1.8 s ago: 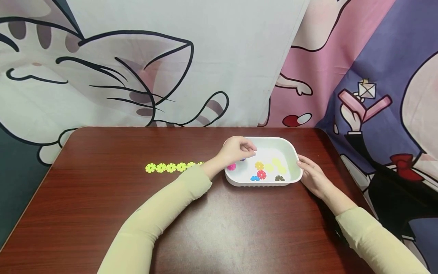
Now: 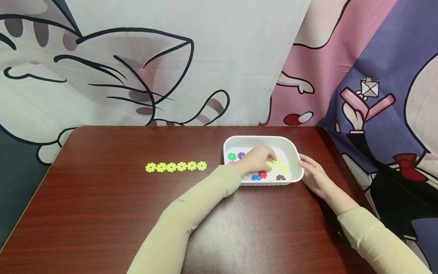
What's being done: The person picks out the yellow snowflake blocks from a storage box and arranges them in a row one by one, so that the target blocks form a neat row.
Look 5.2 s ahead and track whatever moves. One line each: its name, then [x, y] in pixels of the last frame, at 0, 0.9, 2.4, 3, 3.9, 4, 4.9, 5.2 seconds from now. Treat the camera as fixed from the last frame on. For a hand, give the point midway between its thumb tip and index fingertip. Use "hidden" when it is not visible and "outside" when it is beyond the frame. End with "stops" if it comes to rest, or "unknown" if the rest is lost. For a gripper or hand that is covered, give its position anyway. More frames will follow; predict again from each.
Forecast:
yellow snowflake block: [270, 164] [270, 165] [268, 158] [251, 150] [213, 144] [208, 145] [168, 151] [157, 155]
left hand: [274, 165] [273, 168] [269, 156] [252, 145] [212, 140] [207, 141] [164, 148] [153, 152]

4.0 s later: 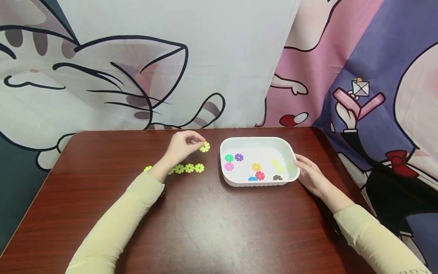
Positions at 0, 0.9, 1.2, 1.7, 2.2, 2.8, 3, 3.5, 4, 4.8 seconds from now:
yellow snowflake block: [205, 147] [165, 154] [155, 158] [141, 165] [138, 168] stops
left hand: [203, 143] [162, 151] [151, 155] [137, 162] [134, 166] [134, 168] [135, 168] [134, 169] [137, 164] [174, 149]

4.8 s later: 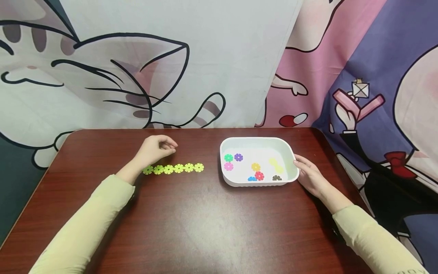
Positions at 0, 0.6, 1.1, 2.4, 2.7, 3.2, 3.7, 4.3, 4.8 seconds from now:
left hand: [173, 148] [207, 146] [233, 147] [279, 159] [280, 164] [282, 166] [280, 166] [276, 163] [275, 167]

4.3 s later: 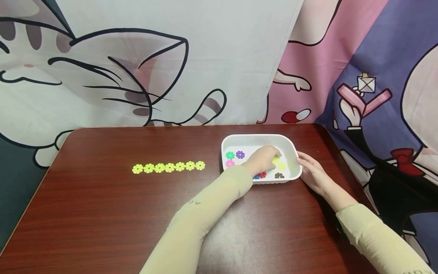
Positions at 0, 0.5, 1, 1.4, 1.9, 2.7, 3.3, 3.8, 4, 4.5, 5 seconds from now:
yellow snowflake block: [276, 161] [275, 163] [275, 164] [273, 165] [271, 166] [270, 166] [256, 153] [234, 147] [223, 148] [194, 150] [162, 156]
left hand: [278, 161] [277, 164] [277, 166] [275, 168] [272, 168] [274, 164] [257, 151] [234, 144] [223, 144] [192, 146] [159, 151]

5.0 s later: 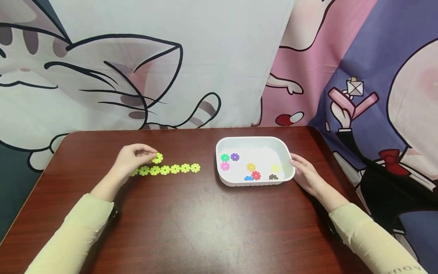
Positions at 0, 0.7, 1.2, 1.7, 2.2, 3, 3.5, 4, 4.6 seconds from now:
yellow snowflake block: [157, 158] [127, 169] [120, 170] stops
left hand: [155, 153] [125, 166] [118, 167] [118, 168] [119, 169] [129, 157] [159, 145] [194, 138] [235, 138]

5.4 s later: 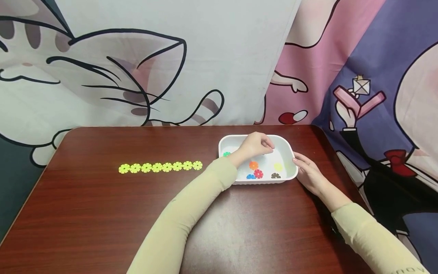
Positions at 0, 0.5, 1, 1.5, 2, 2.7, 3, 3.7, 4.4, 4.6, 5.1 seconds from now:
yellow snowflake block: [278, 167] [278, 167] [278, 166] [278, 167] [278, 168] [278, 170] [278, 172] [277, 169] [264, 162] [255, 160] [241, 151]
left hand: [273, 150] [280, 161] [280, 165] [279, 166] [279, 168] [278, 170] [278, 170] [278, 166] [264, 159] [256, 156] [239, 148]

